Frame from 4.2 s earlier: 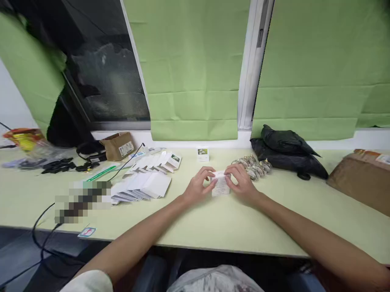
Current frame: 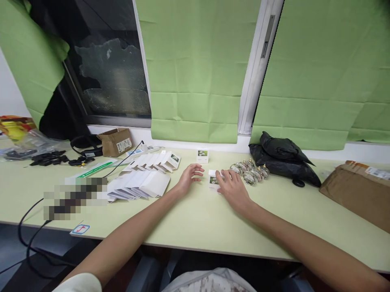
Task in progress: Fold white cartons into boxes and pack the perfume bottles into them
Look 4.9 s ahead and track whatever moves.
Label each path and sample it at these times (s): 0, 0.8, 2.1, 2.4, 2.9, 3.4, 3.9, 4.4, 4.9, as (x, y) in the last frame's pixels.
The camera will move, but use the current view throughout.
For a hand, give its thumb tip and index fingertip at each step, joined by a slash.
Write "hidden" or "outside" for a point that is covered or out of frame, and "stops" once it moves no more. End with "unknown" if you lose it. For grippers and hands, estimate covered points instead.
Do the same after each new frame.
white carton with yellow-green picture: (214, 180) (214, 163) (214, 155) stops
left hand: (196, 165)/(201, 167) (199, 170)/(199, 168) (199, 172)/(201, 169) (199, 171)/(200, 169) (198, 170)/(200, 168) (203, 180)/(207, 176) (207, 186)/(208, 181) (186, 170)/(187, 161) (182, 171)/(173, 165)
right hand: (221, 189)/(216, 174) (220, 163)/(215, 159) (218, 159)/(214, 150) (216, 158)/(215, 150) (221, 157)/(221, 149) (225, 188)/(221, 183) (226, 192)/(222, 184) stops

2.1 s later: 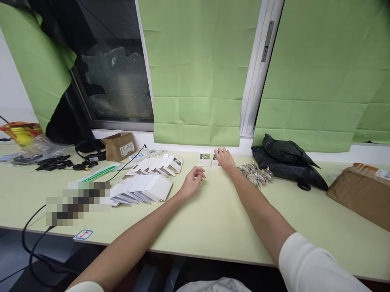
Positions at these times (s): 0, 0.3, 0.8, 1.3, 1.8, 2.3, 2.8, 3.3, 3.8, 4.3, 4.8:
white carton with white flower picture: (176, 164) (176, 164) (176, 164) (176, 164) (176, 164) (176, 164) (177, 164) (190, 171) (218, 188) stops
left hand: (202, 176)/(204, 173) (202, 174)/(203, 172) (201, 174)/(203, 172) (206, 184)/(210, 179) (210, 190)/(211, 185) (189, 173)/(189, 164) (184, 174)/(176, 169) (197, 179)/(191, 179) (218, 194)/(215, 199) (210, 186)/(212, 184) (212, 186)/(214, 183)
right hand: (221, 161)/(217, 153) (219, 161)/(217, 153) (224, 160)/(223, 152) (229, 192)/(224, 187) (230, 196)/(225, 188) (229, 195)/(225, 189) (229, 195)/(225, 189) (229, 195)/(225, 189) (229, 195)/(225, 188) (229, 194)/(224, 187) (232, 191)/(225, 184)

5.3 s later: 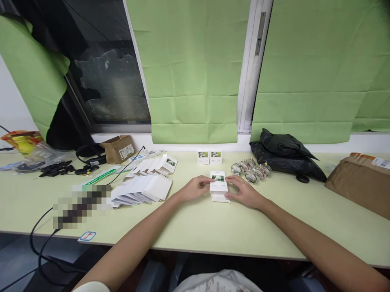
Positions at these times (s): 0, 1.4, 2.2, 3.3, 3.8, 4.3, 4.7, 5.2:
white carton with white flower picture: (219, 185) (220, 183) (220, 181) (220, 182) (220, 179) (218, 172) stops
left hand: (212, 188)/(216, 182) (218, 195)/(219, 183) (217, 192)/(219, 182) (212, 181)/(210, 182) (212, 179)/(212, 179) (210, 177)/(211, 171) stops
right hand: (227, 195)/(224, 180) (227, 194)/(224, 183) (227, 190)/(223, 184) (229, 183)/(228, 178) (230, 182)/(226, 175) (231, 180)/(227, 173) stops

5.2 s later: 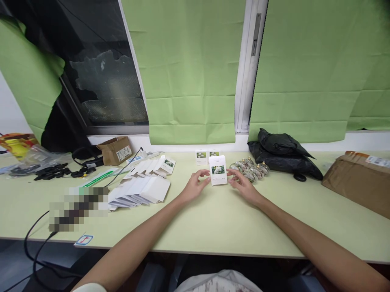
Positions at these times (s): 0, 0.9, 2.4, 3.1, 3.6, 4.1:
white carton with white flower picture: (168, 165) (168, 165) (170, 164) (189, 172) (191, 171) (186, 171)
left hand: (210, 178)/(210, 173) (211, 177)/(211, 169) (179, 172)/(170, 166) (191, 175)/(189, 175) (192, 177)/(192, 175) (183, 171)/(180, 173)
right hand: (229, 180)/(226, 171) (227, 180)/(226, 168) (227, 185)/(225, 185) stops

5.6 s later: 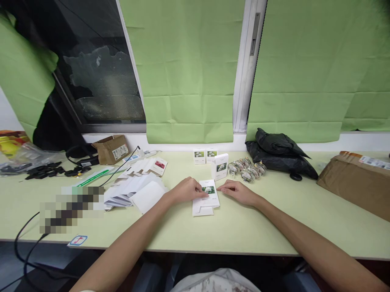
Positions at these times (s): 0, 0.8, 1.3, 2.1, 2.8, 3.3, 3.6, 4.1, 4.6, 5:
white carton with white flower picture: (207, 195) (207, 191) (207, 190) (207, 186) (209, 178) (212, 175) (215, 170) (217, 168) stops
left hand: (210, 196)/(199, 201) (203, 178)/(203, 181) (201, 172)/(201, 178) (198, 168)/(197, 171) (205, 172)/(197, 164) (203, 171)/(206, 165) (208, 184)/(213, 167) (213, 193)/(217, 169) (211, 188)/(213, 169) (208, 184)/(214, 171)
right hand: (222, 190)/(218, 191) (218, 190)/(212, 185) (216, 191)/(211, 181) (218, 188)/(214, 174) (220, 189)/(218, 170) (222, 189)/(219, 174) (226, 184)/(223, 170) (231, 181)/(226, 168) (226, 184)/(224, 168) (226, 186)/(224, 169)

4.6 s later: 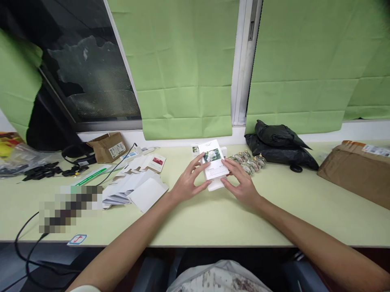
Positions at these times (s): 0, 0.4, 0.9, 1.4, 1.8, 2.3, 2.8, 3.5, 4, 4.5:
white carton with white flower picture: (224, 151) (224, 151) (224, 151) (224, 151) (224, 151) (224, 151) (224, 151) (218, 161) stops
white carton with white flower picture: (213, 162) (213, 162) (214, 161) (215, 161) (215, 162) (209, 159) (197, 162) (203, 165) (203, 161) (203, 159)
left hand: (209, 183)/(211, 164) (207, 179)/(211, 166) (212, 186)/(214, 166) (211, 182)/(213, 167) (209, 181)/(212, 168) (207, 173)/(196, 156) (194, 169)/(191, 159) (199, 172)/(197, 160) (196, 167)/(193, 161) (197, 168)/(196, 162)
right hand: (225, 179)/(222, 162) (224, 181)/(222, 163) (225, 177)/(222, 161) (225, 177)/(223, 162) (225, 178)/(221, 167) (225, 178)/(218, 168) (224, 178)/(219, 171) (223, 176)/(220, 169) (223, 177)/(220, 167) (221, 178)/(221, 166)

